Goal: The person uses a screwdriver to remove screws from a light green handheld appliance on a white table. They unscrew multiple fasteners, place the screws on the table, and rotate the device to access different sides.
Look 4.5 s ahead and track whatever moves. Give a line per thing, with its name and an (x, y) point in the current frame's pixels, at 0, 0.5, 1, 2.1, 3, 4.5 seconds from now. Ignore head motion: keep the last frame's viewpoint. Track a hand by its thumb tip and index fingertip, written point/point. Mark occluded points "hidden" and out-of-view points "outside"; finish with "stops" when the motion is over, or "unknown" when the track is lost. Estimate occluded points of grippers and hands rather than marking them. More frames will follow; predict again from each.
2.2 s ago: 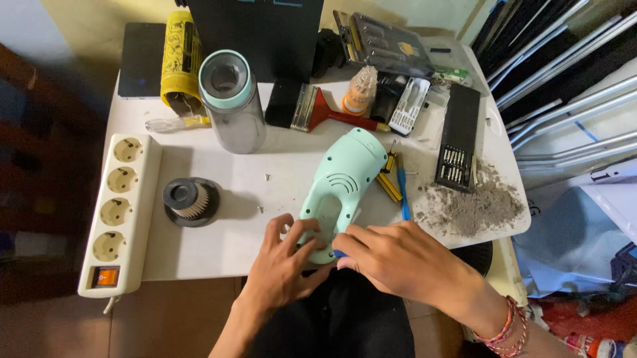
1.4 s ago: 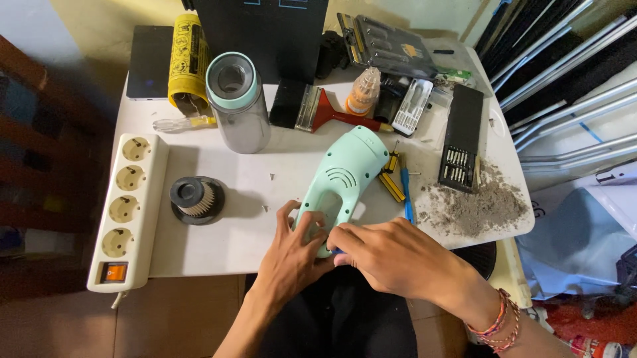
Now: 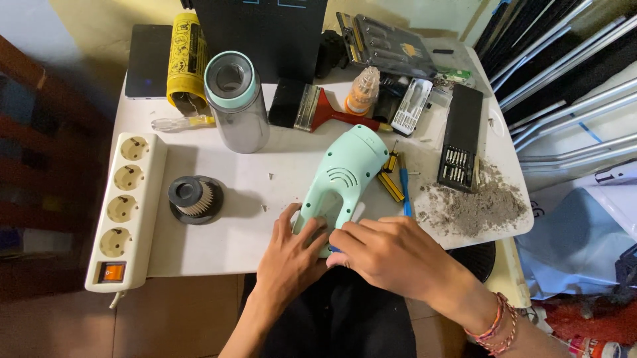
blue-handled screwdriver: (335, 250) (341, 238) (330, 230) (326, 244) (320, 247) (315, 246)
left hand: (327, 255)/(328, 227) (316, 247)/(313, 230) (293, 240)/(277, 188) (296, 231)/(294, 201) (294, 221)/(292, 200) (293, 226)/(305, 213)
right hand: (331, 261)/(352, 248) (350, 244)/(343, 230) (362, 235)/(330, 220) (334, 257)/(327, 236) (334, 261)/(322, 242) (337, 260)/(321, 243)

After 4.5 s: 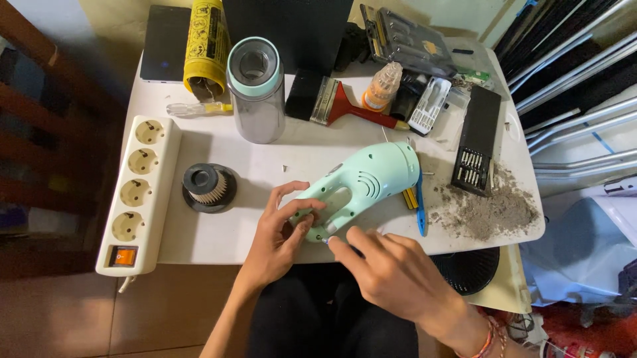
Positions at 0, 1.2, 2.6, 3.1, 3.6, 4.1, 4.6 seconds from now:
right hand: (353, 258)/(338, 240) (326, 255)/(343, 237) (312, 258)/(336, 241) (322, 259)/(345, 240) (318, 241)/(343, 235) (317, 249)/(337, 246) (314, 247)/(331, 247)

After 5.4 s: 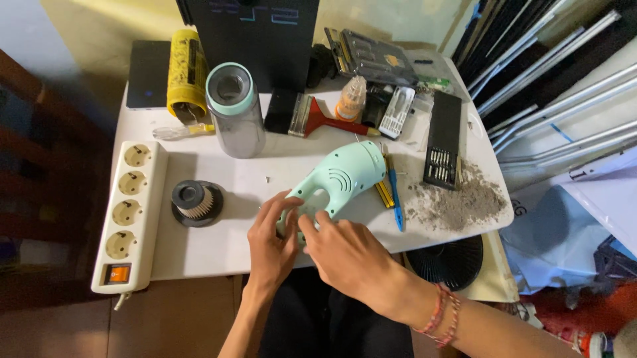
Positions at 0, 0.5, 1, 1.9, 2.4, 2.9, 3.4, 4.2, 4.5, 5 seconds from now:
right hand: (308, 247)/(315, 229) (292, 229)/(306, 230) (324, 247)/(319, 242) (307, 244)/(321, 243) (325, 248)/(323, 238) (326, 251)/(327, 243) (324, 249)/(326, 237) (329, 249)/(324, 239) (318, 252)/(316, 247) (331, 244)/(317, 238)

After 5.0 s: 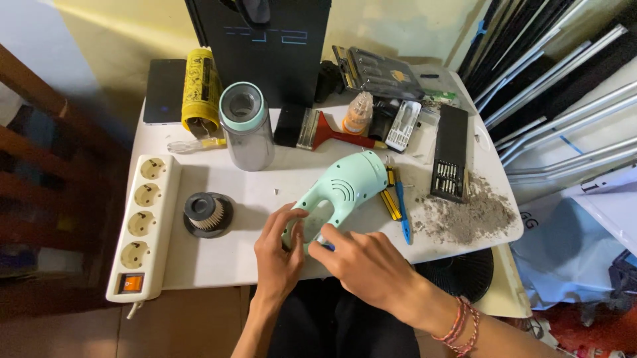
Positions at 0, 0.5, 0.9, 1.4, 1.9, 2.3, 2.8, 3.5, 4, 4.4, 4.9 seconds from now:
right hand: (336, 254)/(322, 248) (330, 259)/(327, 245) (335, 261)/(326, 253) (312, 264)/(323, 259) (312, 263)/(313, 256) (309, 260)/(320, 256) (318, 263)/(326, 257) (314, 260)/(319, 256) (317, 267)/(318, 260) (313, 256)/(317, 251) (317, 259)/(319, 257)

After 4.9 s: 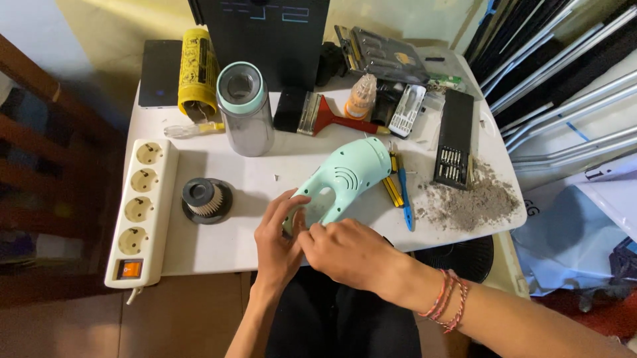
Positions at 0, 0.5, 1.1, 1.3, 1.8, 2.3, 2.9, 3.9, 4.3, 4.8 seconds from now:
right hand: (320, 246)/(323, 244) (319, 246)/(320, 242) (320, 251)/(317, 230) (319, 243)/(319, 239) (309, 239)/(313, 221) (312, 240)/(325, 233) (308, 238)/(321, 229) (308, 240)/(320, 228) (315, 245)/(310, 241) (319, 245)/(308, 232)

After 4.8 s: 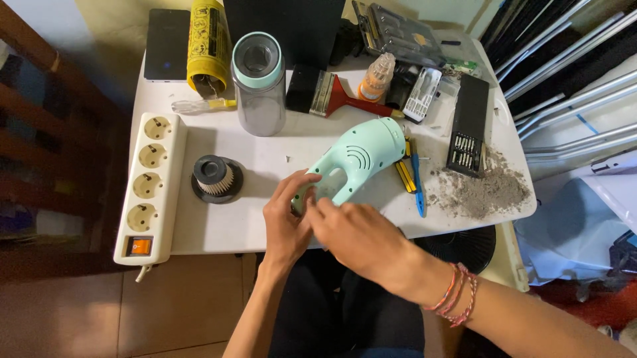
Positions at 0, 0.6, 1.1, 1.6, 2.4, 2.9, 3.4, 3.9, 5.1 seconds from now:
right hand: (332, 226)/(321, 213) (332, 228)/(326, 222) (325, 229)/(333, 216) (353, 223)/(352, 206) (345, 228)/(340, 224) (341, 227)/(337, 223) (332, 228)/(337, 218) (331, 227)/(333, 227) (324, 225)/(333, 218)

